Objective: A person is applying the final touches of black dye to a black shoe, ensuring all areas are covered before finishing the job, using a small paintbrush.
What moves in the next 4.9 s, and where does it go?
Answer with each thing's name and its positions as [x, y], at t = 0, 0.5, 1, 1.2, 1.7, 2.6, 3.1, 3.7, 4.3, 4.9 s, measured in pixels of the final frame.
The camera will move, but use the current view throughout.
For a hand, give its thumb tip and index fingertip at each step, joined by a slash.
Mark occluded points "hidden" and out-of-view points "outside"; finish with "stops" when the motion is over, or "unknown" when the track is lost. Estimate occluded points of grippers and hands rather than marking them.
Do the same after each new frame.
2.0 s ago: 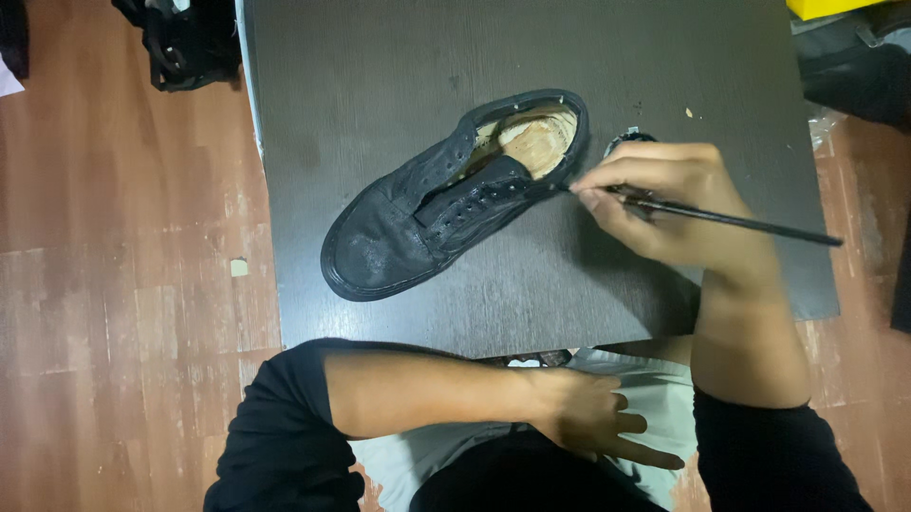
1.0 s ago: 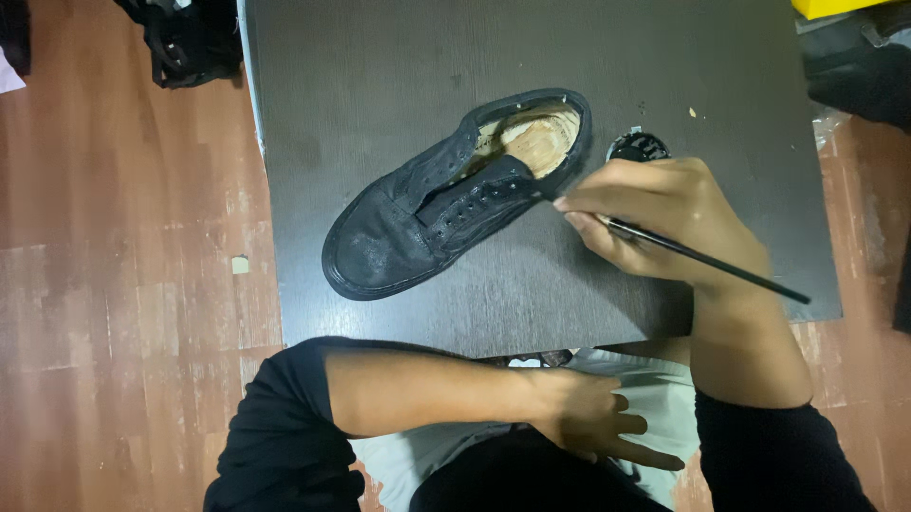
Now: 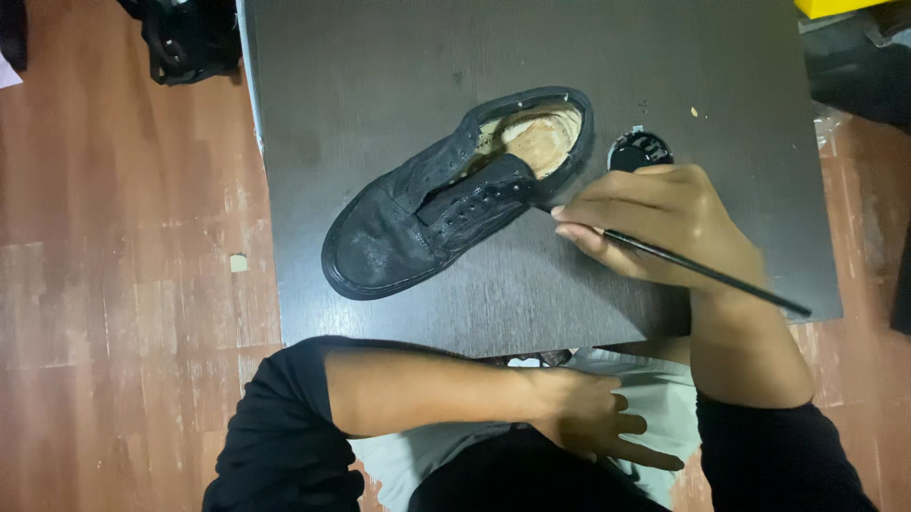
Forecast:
thin black paintbrush: [669, 256] [697, 214] [719, 171] [736, 182] [707, 176] [731, 159] [748, 163] [704, 186] [724, 185] [735, 160]
right hand: [558, 228]/[562, 217] [585, 209]/[579, 199] [600, 164]/[605, 173] [601, 189]/[593, 184] [583, 177]/[587, 185] [617, 135]/[623, 165] [627, 177]/[615, 186] [594, 188]/[584, 184] [602, 187]/[594, 184] [614, 144]/[611, 150]

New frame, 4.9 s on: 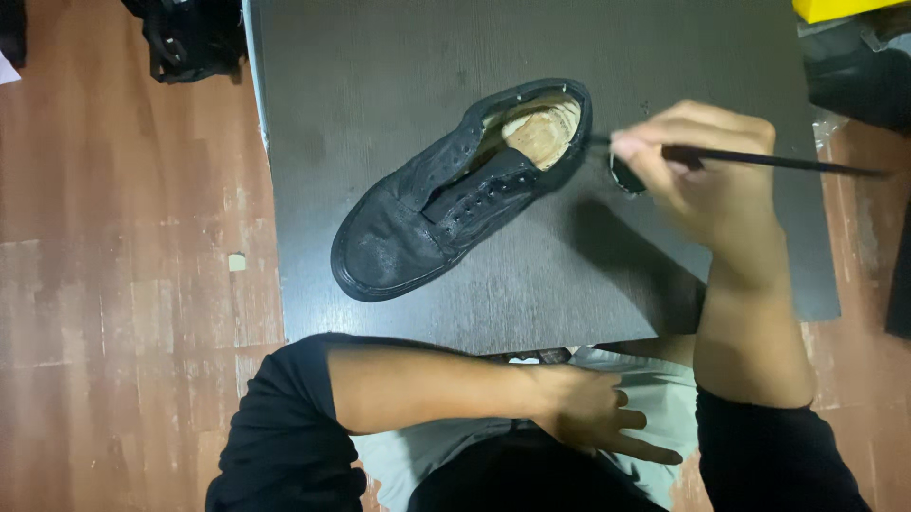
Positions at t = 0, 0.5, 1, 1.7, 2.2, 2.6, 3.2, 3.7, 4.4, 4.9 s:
thin black paintbrush: [737, 156] [730, 169] [725, 171] [622, 265] [648, 258] [595, 271] [598, 275] [613, 271] [657, 262] [627, 262]
left hand: [605, 448]/[670, 461] [596, 455]/[674, 459] [599, 460]/[672, 460] [594, 458]/[668, 463] [601, 460]/[673, 458] [598, 461]/[671, 460] [601, 448]/[669, 457] [604, 444]/[663, 458] [591, 453]/[654, 449] [589, 455]/[648, 445]
right hand: [617, 141]/[614, 147] [598, 190]/[594, 188] [606, 148]/[607, 158] [533, 216]/[539, 210] [554, 219]/[548, 201] [517, 241]/[513, 225] [523, 240]/[513, 229] [548, 221]/[529, 226] [560, 207]/[559, 209] [537, 225]/[538, 231]

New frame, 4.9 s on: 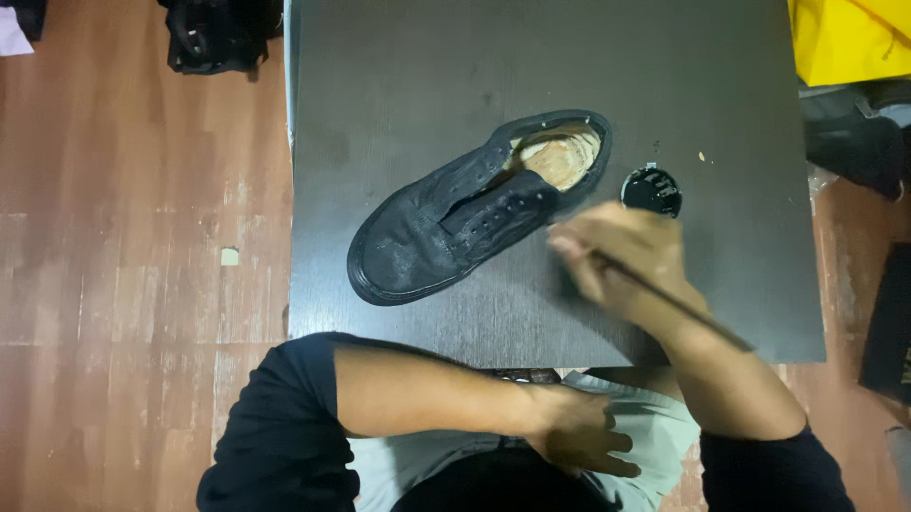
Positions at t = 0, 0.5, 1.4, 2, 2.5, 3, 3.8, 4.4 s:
thin black paintbrush: [645, 283] [606, 295] [605, 291] [649, 279] [641, 279] [602, 278] [614, 268] [611, 274]
left hand: [578, 477]/[637, 472] [584, 471]/[635, 467] [594, 461]/[629, 464] [580, 474]/[628, 467] [581, 472]/[629, 465] [579, 470]/[627, 463] [588, 463]/[623, 461] [589, 458]/[623, 459]
right hand: [562, 240]/[560, 247] [526, 251]/[532, 245] [527, 261]/[517, 255] [554, 236]/[553, 224] [549, 244]/[547, 241] [530, 253]/[525, 249] [546, 241]/[533, 238] [549, 246]/[533, 243]

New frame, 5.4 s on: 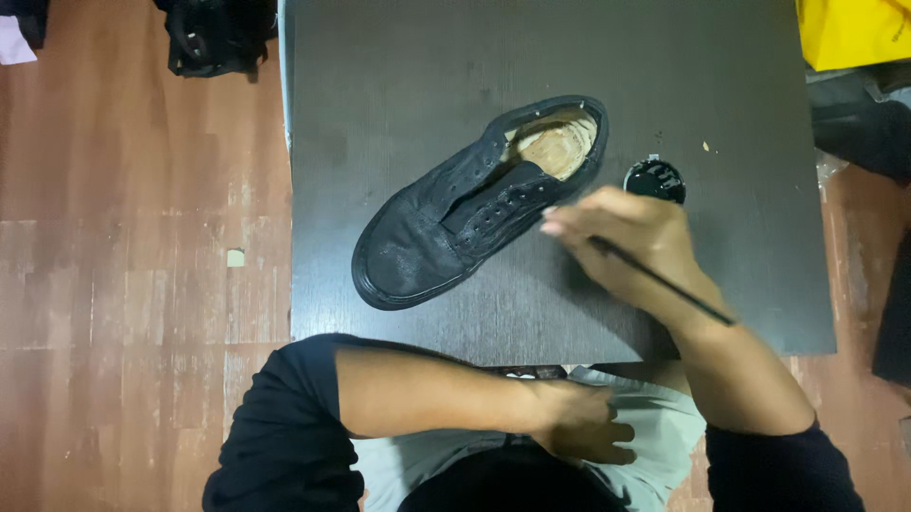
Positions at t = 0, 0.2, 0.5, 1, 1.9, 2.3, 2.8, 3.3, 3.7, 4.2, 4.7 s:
thin black paintbrush: [633, 262] [603, 277] [600, 284] [583, 322] [571, 315] [762, 228] [670, 186] [674, 225] [641, 242] [594, 222] [603, 244]
black laceless shoe: [478, 205] [478, 205] [478, 205] [478, 205] [478, 205] [478, 205] [480, 203] [478, 214] [494, 232] [488, 178] [490, 158]
right hand: [556, 231]/[544, 227] [541, 250]/[525, 237] [534, 254]/[518, 245] [495, 302]/[492, 279] [504, 283]/[494, 263] [694, 155]/[655, 176] [633, 142]/[605, 107] [622, 172]/[583, 167] [562, 239]/[561, 196] [532, 171]/[557, 162] [535, 296]/[556, 198]

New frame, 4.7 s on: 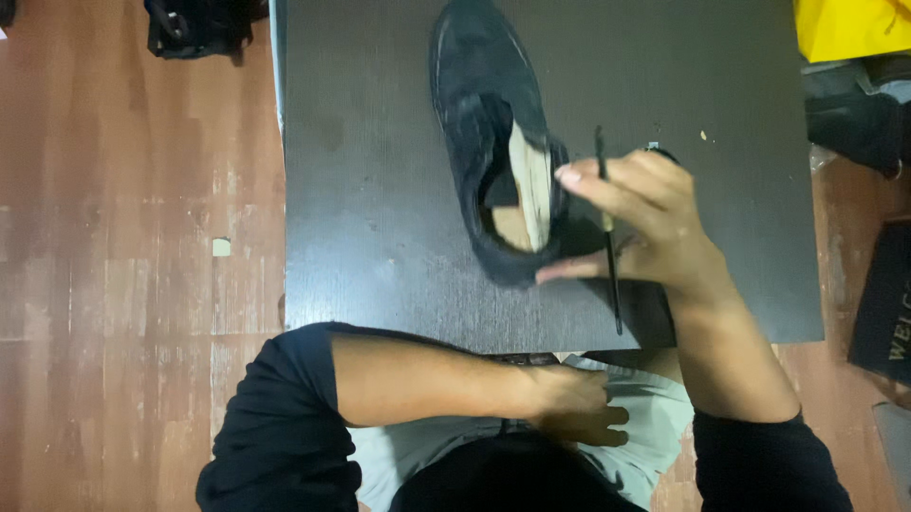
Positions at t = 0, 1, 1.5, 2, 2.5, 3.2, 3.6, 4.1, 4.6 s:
thin black paintbrush: [609, 230] [734, 165] [734, 251] [740, 237] [719, 246] [730, 239] [717, 245] [722, 235] [725, 245]
black laceless shoe: [495, 142] [499, 102] stops
left hand: [593, 440]/[617, 437] [593, 443]/[614, 436] [590, 445]/[613, 437] [575, 450]/[617, 438] [580, 446]/[617, 436] [588, 447]/[617, 437] [587, 446]/[618, 437] [589, 442]/[616, 436] [596, 442]/[616, 435]
right hand: [538, 283]/[564, 183] [655, 165]/[673, 197] [612, 223]/[600, 221] [621, 206]/[608, 200] [603, 221]/[591, 213] [603, 221]/[595, 209] [593, 214]/[591, 208] [609, 189]/[607, 197] [597, 235]/[589, 223]

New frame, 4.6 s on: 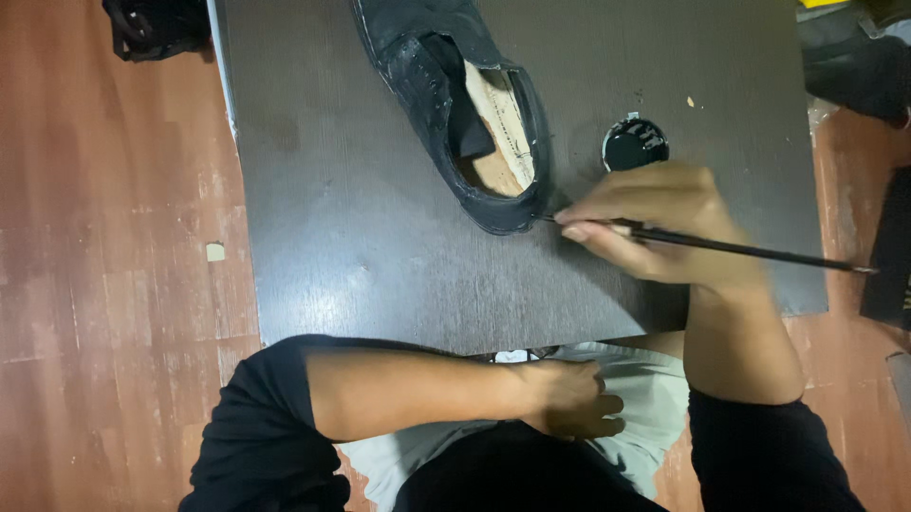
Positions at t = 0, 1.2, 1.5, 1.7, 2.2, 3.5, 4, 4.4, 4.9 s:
thin black paintbrush: [705, 243] [694, 246] [689, 253] [706, 247] [677, 258] [694, 235] [693, 221] [690, 190] [703, 180]
right hand: [565, 238]/[557, 224] [578, 211]/[573, 205] [557, 221]/[559, 213] [577, 215]/[573, 214] [552, 233]/[551, 222] [588, 178]/[588, 176] [579, 179]/[577, 180] [575, 157]/[570, 165] [588, 139]/[585, 153]

